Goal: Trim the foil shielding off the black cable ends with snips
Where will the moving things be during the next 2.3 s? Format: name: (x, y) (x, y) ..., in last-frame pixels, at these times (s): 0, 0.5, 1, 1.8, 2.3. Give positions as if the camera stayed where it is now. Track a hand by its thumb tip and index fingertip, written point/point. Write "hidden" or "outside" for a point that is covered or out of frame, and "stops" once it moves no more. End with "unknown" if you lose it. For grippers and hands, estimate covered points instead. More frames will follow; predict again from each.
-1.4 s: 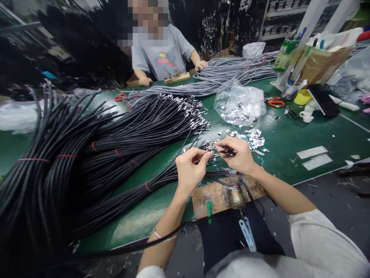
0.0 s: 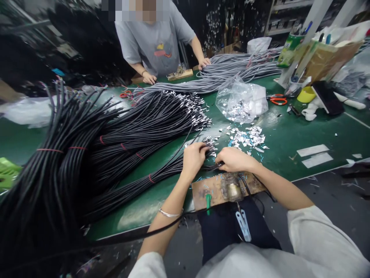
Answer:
black thread snips: (221, 164) (227, 142) (225, 146) stops
black cable: (180, 157) (171, 159) stops
left hand: (206, 147)/(207, 146) (203, 142)/(204, 139) (204, 143)/(205, 144) (204, 144)/(203, 145) (204, 143)/(206, 150)
right hand: (220, 166)/(220, 167) (217, 144)/(210, 140) (215, 145)/(206, 140) (210, 145)/(204, 141) (211, 146)/(207, 139)

